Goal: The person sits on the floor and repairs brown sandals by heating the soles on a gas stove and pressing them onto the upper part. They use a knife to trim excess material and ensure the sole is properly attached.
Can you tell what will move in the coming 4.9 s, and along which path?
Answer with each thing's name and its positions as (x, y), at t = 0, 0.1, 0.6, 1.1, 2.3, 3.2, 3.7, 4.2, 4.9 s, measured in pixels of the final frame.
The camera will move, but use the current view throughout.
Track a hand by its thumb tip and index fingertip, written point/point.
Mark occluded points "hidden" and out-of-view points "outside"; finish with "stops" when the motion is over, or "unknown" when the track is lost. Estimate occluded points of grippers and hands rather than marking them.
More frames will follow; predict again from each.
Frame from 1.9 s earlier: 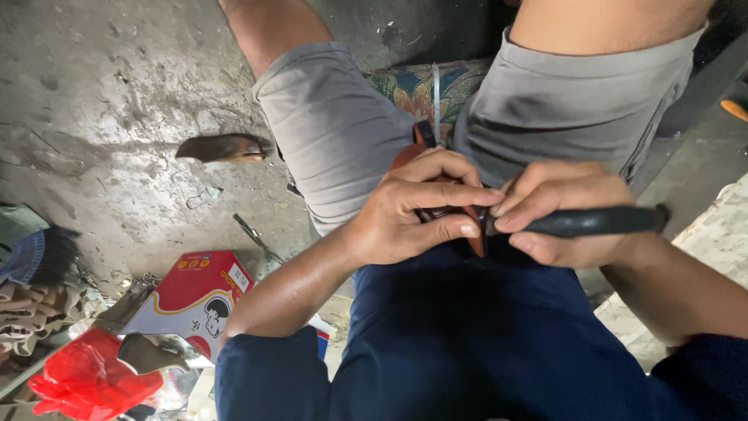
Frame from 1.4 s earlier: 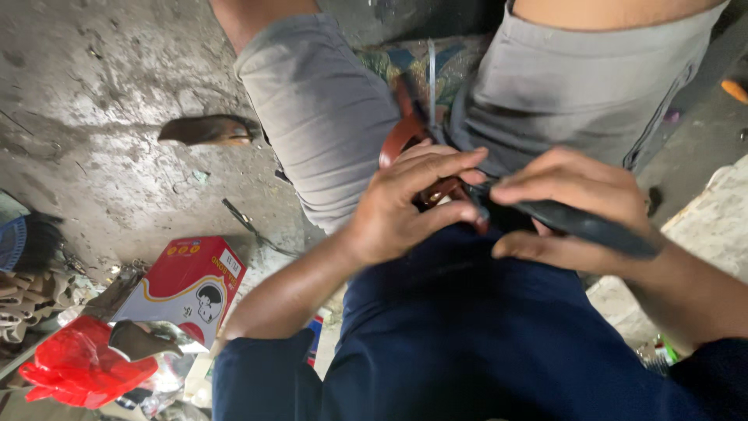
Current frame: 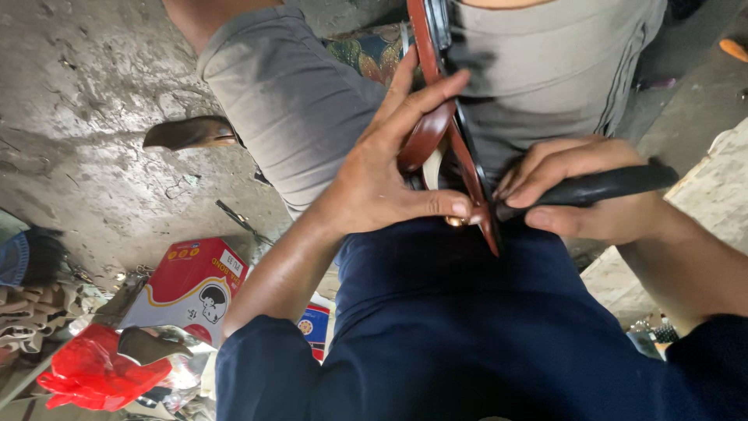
brown sandal with black sole and gold buckle: (449, 126) (449, 126) (460, 134) (470, 132) (494, 181) (501, 189) (509, 194) (503, 182) (530, 12)
black hammer: (584, 189) (586, 191) (588, 198) (598, 202) (607, 183) (630, 173) (633, 175) (580, 194) hidden
left hand: (469, 216)/(456, 89) (466, 207)/(459, 100) (469, 214)/(470, 123) (480, 211)/(486, 132) (479, 190)/(485, 63) (481, 176)/(497, 79) (493, 187)/(511, 94) (491, 184)/(505, 57) outside
right hand: (524, 222)/(515, 205) (527, 224)/(520, 208) (522, 231)/(517, 215) (514, 221)/(506, 200) (537, 210)/(530, 194) (551, 195)/(543, 174) (553, 208)/(544, 188) (548, 193)/(533, 136) (487, 202)/(488, 109)

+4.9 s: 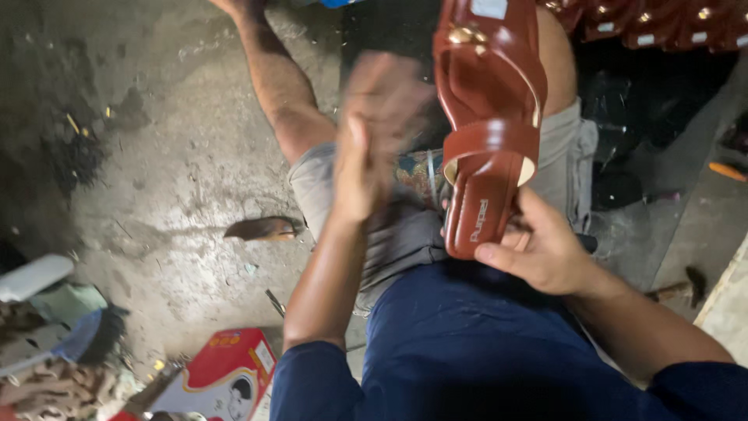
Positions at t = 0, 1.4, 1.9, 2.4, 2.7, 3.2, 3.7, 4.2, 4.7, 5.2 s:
brown sandal with black sole and gold buckle: (489, 123) hidden outside hidden hidden hidden hidden hidden hidden hidden
black hammer: hidden (510, 249) (510, 249) (510, 249) (527, 236) (545, 275) stops
left hand: (354, 122)/(371, 54) (564, 71)/(543, 34) (552, 54)/(535, 24) (503, 133)/(487, 75) (484, 172)/(476, 130) (338, 19)/outside outside outside outside outside

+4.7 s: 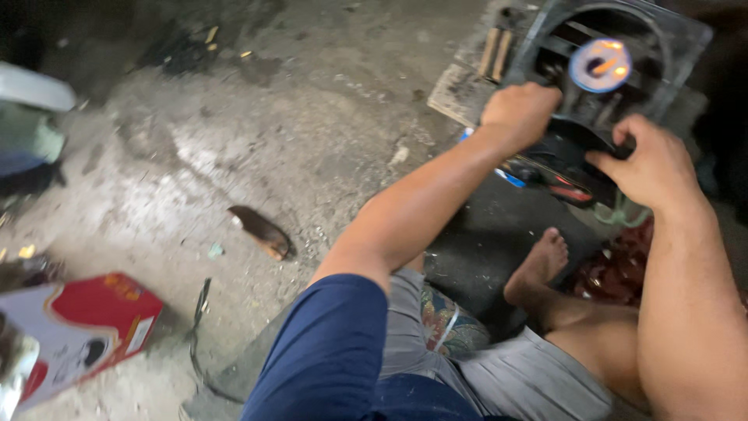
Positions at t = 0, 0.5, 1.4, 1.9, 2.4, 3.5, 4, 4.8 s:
black rubber sole: (575, 138) (618, 58) (548, 64) (622, 261) (617, 352) stops
brown sandal upper with tan underside: hidden hidden hidden hidden outside hidden hidden (601, 249)
left hand: (540, 111)/(549, 104) (535, 97)/(544, 33) (509, 90)/(503, 67) (571, 230)/(557, 233) (641, 315)/(672, 271) (633, 246)/(609, 205) (630, 243)/(606, 203) (612, 212)/(616, 177)
right hand: (592, 159)/(623, 146) (615, 114)/(666, 100) (663, 135)/(708, 113) outside outside unknown

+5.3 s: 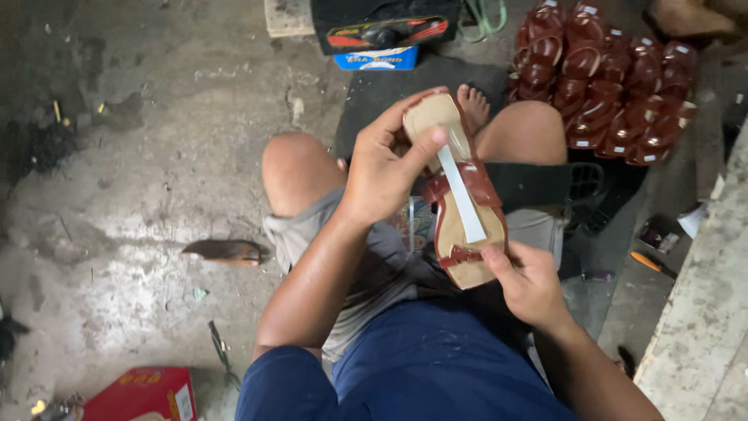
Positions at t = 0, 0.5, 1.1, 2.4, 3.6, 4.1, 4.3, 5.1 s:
black rubber sole: (528, 185) (521, 181) (587, 252) (463, 257) (501, 220) (500, 215) (500, 217) (492, 228)
brown sandal upper with tan underside: (456, 187) (454, 228) (444, 212) (440, 213) (471, 204) (474, 203) (483, 199) (493, 210)
left hand: (448, 141)/(443, 99) (439, 178)/(435, 145) (411, 182)/(427, 142) (448, 237)/(448, 186) (461, 278)/(420, 214) (471, 248)/(444, 192) (476, 230)/(466, 214) (486, 230)/(483, 199)
right hand: (489, 252)/(476, 249) (571, 179)/(581, 151) (584, 232)/(581, 219) (478, 253)/(474, 219) (518, 201)/(526, 180) (511, 204)/(526, 187) (514, 207)/(527, 188) (525, 216)/(525, 202)

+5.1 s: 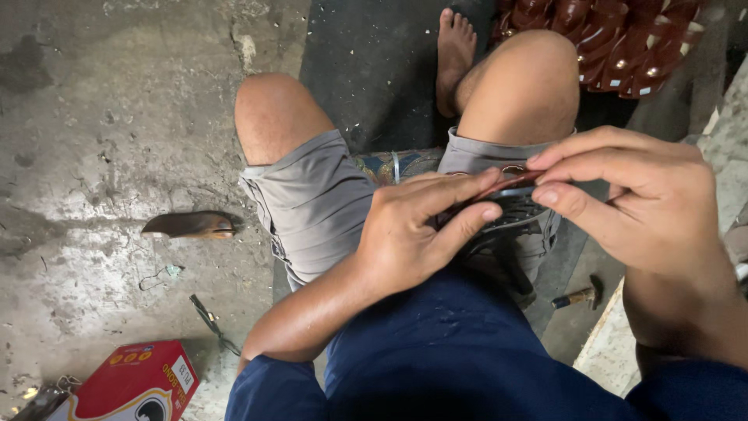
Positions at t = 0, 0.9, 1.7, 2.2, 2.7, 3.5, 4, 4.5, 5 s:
black rubber sole: (505, 210) (479, 219) (448, 189) (468, 163) (437, 156) (501, 169) (564, 213) (607, 220) (546, 196)
brown sandal upper with tan underside: (505, 184) (482, 184) (476, 157) (466, 189) (439, 182) (495, 182) (546, 234) (588, 270) (548, 228)
left hand: (497, 213)/(494, 172) (451, 202)/(454, 180) (407, 131)/(407, 114) (422, 147)/(404, 117) (504, 183)/(510, 164) (494, 180)/(489, 168) (535, 222)/(542, 205) (545, 303)/(555, 255) (483, 254)/(461, 203)
right hand: (544, 190)/(546, 171) (523, 195)/(530, 179) (493, 205)/(490, 172) (512, 189)/(528, 157) (511, 182)/(524, 155) (556, 182)/(547, 155) (658, 232)/(647, 197) (578, 317)/(599, 247) (543, 244)/(542, 176)

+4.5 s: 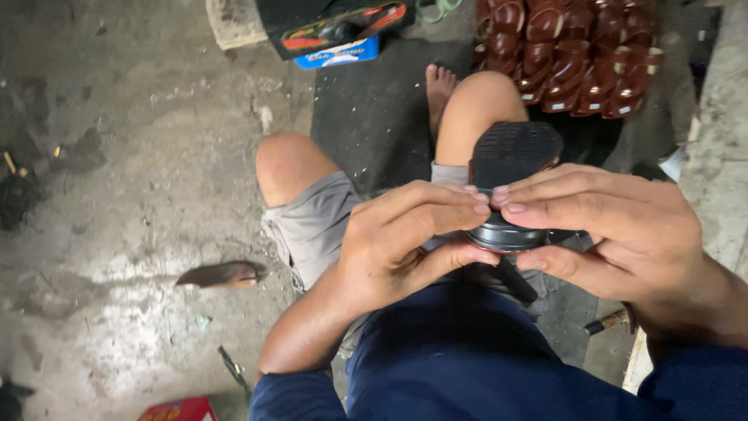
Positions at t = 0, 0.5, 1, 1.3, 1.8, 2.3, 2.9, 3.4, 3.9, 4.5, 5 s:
black rubber sole: (512, 181) (473, 175) (432, 154) (437, 147) (438, 141) (438, 138) (438, 146) (438, 140) (433, 161) hidden hidden
brown sandal upper with tan underside: (508, 222) (480, 199) (449, 171) (453, 171) (458, 173) (458, 169) (455, 171) (461, 176) (457, 174) (420, 114) (406, 164)
left hand: (487, 259)/(480, 214) (438, 230)/(408, 188) (428, 183)/(402, 160) (426, 206)/(407, 169) (400, 202)/(406, 176) (389, 196)/(407, 172) (429, 201)/(398, 168) (438, 214)/(410, 176) (427, 211)/(403, 172) (389, 184)/(387, 162) (398, 166)/(393, 151)
right hand: (511, 262)/(507, 200) (483, 215)/(467, 161) (435, 169)/(435, 148) (431, 195)/(437, 161) (418, 208)/(433, 171) (421, 211)/(434, 166) (434, 181)/(437, 165) (436, 193)/(436, 183) (452, 179)/(440, 166) (457, 189)/(443, 151) (427, 189)/(412, 166)

